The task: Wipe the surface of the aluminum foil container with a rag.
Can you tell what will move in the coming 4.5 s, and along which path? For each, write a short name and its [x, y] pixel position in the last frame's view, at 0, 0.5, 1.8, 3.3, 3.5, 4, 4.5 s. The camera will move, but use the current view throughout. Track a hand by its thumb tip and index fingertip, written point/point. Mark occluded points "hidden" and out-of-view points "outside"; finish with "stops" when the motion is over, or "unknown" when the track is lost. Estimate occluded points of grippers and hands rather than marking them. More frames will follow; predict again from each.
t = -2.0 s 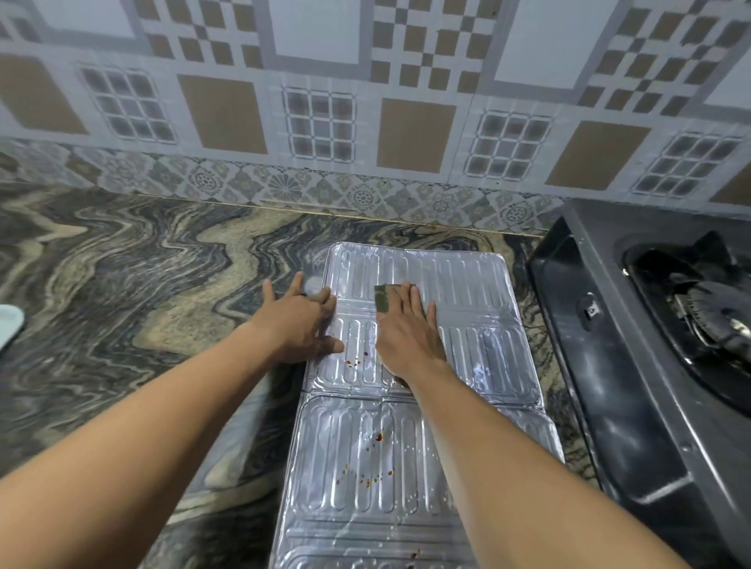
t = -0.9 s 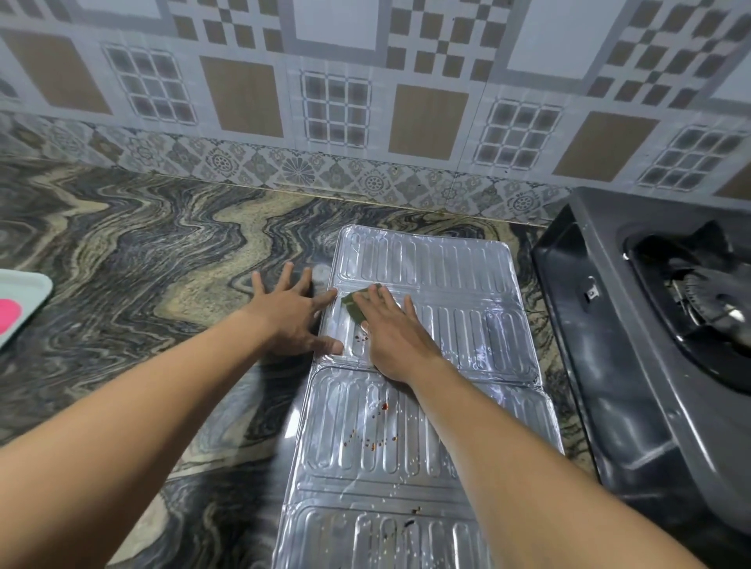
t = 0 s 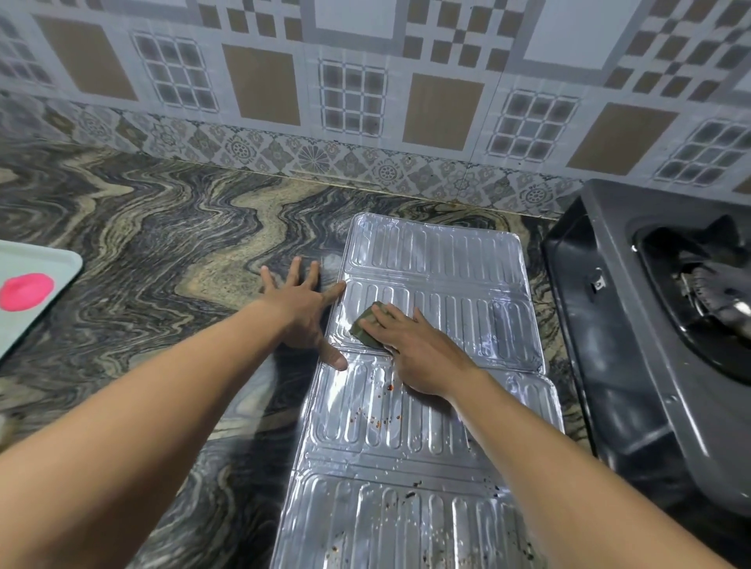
dark green checked rag: [364, 327] [385, 322] [496, 314] [457, 352] [401, 357] [396, 355] [344, 370]
left hand: [348, 366]/[344, 276] [369, 362]/[363, 292] [371, 371]/[363, 296] [344, 403]/[353, 319] [343, 403]/[353, 319] [322, 416]/[339, 322] [321, 417]/[340, 321]
right hand: [407, 346]/[362, 308] [419, 357]/[397, 301] [486, 340]/[515, 306] [451, 369]/[473, 335] [396, 378]/[418, 338] [389, 374]/[410, 336] [355, 389]/[355, 344]

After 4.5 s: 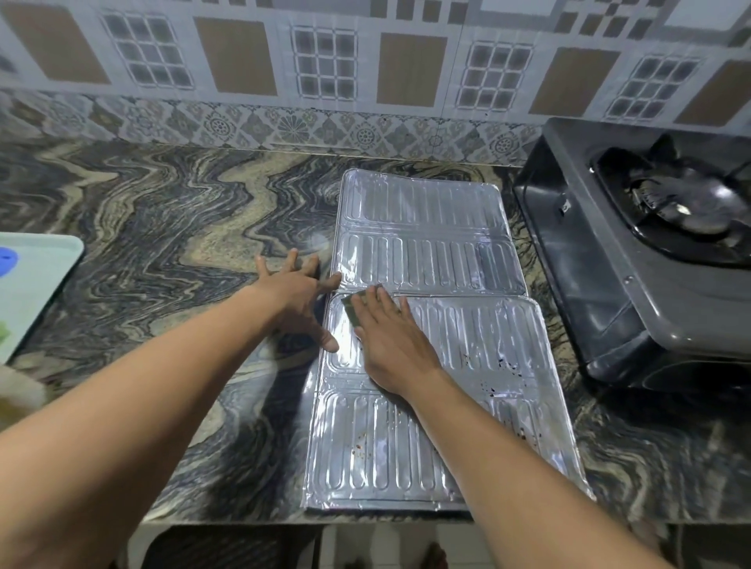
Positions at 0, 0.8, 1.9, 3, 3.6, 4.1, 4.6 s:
dark green checked rag: [352, 309] [399, 310] [486, 308] [421, 332] [400, 331] [349, 349] [371, 377]
left hand: [338, 350]/[341, 270] [339, 350]/[341, 271] [363, 373]/[359, 298] [366, 375]/[361, 300] [343, 413]/[344, 314] stops
right hand: [364, 323]/[359, 286] [424, 333]/[413, 284] [486, 333]/[501, 293] [435, 366]/[439, 311] [414, 358]/[417, 309] [389, 375]/[353, 319] [406, 412]/[378, 350]

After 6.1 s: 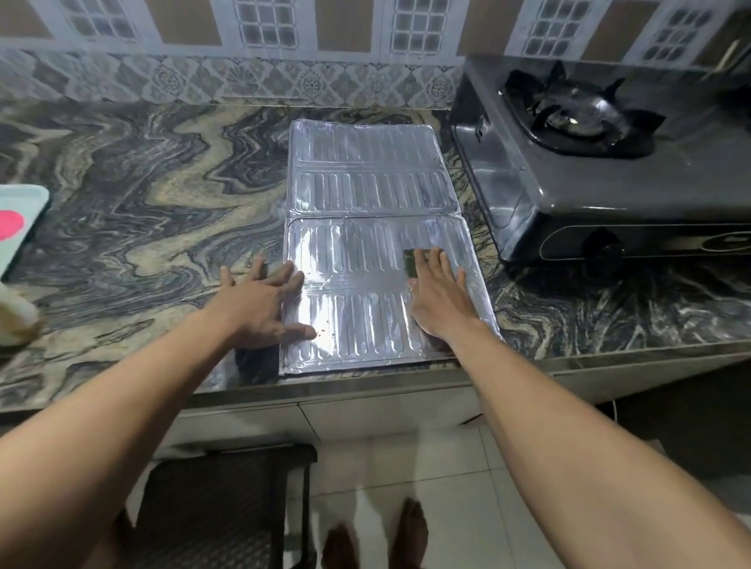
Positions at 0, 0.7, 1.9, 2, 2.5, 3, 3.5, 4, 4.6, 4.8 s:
dark green checked rag: [411, 262] [414, 292] [311, 304] [301, 313] [309, 347] [337, 349] [382, 321] [428, 310] [444, 305] [449, 303]
left hand: [317, 332]/[303, 266] [319, 333]/[306, 267] [303, 360]/[292, 278] [303, 359]/[292, 278] [300, 365]/[291, 277] [303, 364]/[291, 278] [319, 359]/[294, 277] [339, 345]/[343, 283] [414, 339]/[395, 286] [415, 339]/[396, 287]
right hand: [415, 281]/[424, 244] [413, 319]/[430, 276] [341, 322]/[315, 277] [331, 326]/[301, 286] [355, 349]/[302, 329] [387, 360]/[331, 334] [413, 356]/[393, 298] [444, 335]/[438, 293] [455, 322]/[453, 284] [458, 318]/[459, 283]

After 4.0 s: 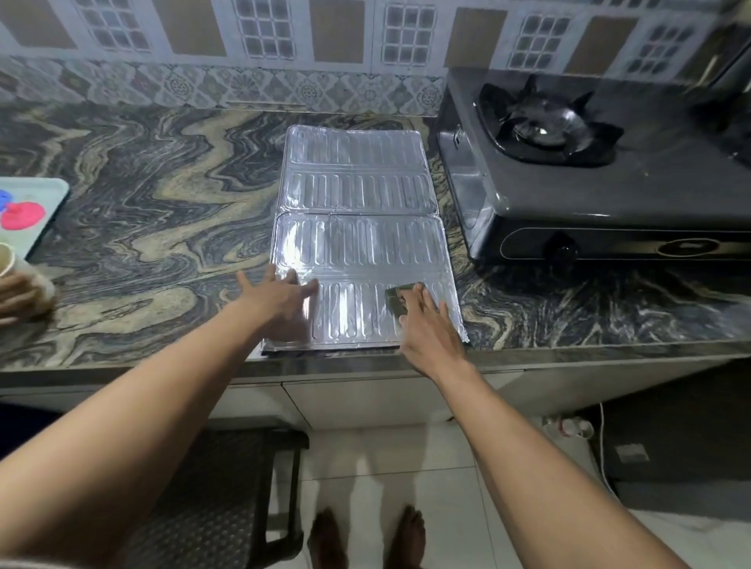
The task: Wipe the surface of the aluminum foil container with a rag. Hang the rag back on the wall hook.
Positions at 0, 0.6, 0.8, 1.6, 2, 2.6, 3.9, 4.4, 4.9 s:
dark green checked rag: [397, 300] [411, 296] [416, 295] [431, 316] [446, 320] [473, 228] outside outside outside
left hand: [313, 328]/[321, 273] [382, 326]/[368, 278] [383, 326]/[369, 279] [414, 300]/[401, 289] [454, 269]/[447, 280] [477, 157]/[476, 181] outside outside outside
right hand: [410, 324]/[407, 285] [421, 312]/[422, 278] [424, 309]/[427, 278] [439, 301]/[439, 307] [463, 291]/[460, 293] [513, 217]/[520, 189] outside outside outside

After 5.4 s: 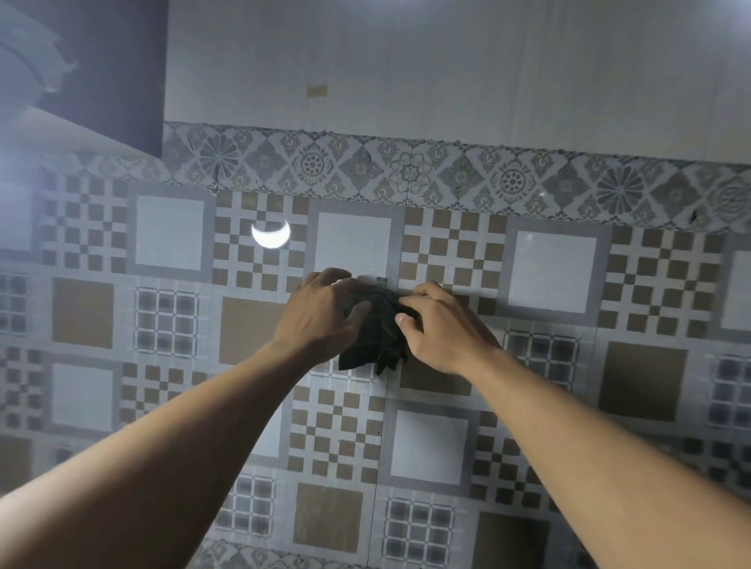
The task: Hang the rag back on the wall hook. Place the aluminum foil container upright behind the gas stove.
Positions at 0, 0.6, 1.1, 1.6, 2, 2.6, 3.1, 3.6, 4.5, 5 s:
left hand: [369, 302]/[365, 279] [319, 389]/[314, 358] outside outside outside outside outside outside/[265, 555] [307, 504]/[241, 476] [311, 536]/[205, 487]
right hand: [401, 311]/[401, 297] [377, 353]/[370, 323] outside outside outside outside outside [358, 542]/[352, 554] [346, 489]/[340, 496] [376, 485]/[368, 487]

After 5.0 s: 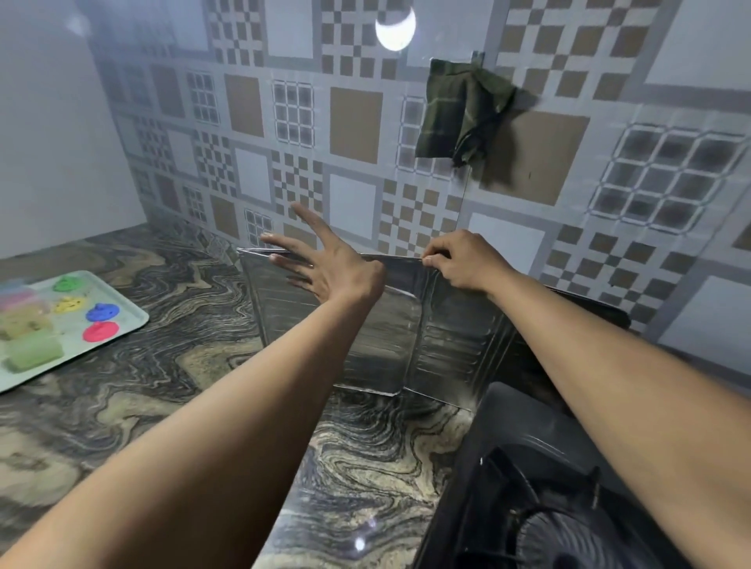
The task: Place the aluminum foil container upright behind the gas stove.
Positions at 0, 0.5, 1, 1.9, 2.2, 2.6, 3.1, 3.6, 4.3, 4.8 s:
ribbed aluminum foil splash guard: [413, 331] [417, 326] [444, 330] [522, 341] [560, 353] [540, 347] [576, 357] [651, 383] [673, 395] [681, 402]
left hand: [366, 270]/[293, 209] [321, 262]/[313, 261] [315, 285]/[328, 261] [391, 290]/[430, 252] [430, 311]/[452, 261] [414, 315]/[434, 266] [426, 314]/[460, 280] [504, 331]/[524, 305] [514, 340]/[541, 297] [524, 340]/[543, 298]
right hand: [426, 256]/[421, 259] [443, 263]/[419, 247] [477, 265]/[443, 247] [608, 315]/[562, 272] [616, 314]/[577, 279] [515, 289]/[506, 258] [554, 302]/[539, 264] [661, 333]/[632, 284] [701, 341]/[641, 292] [714, 343]/[651, 293]

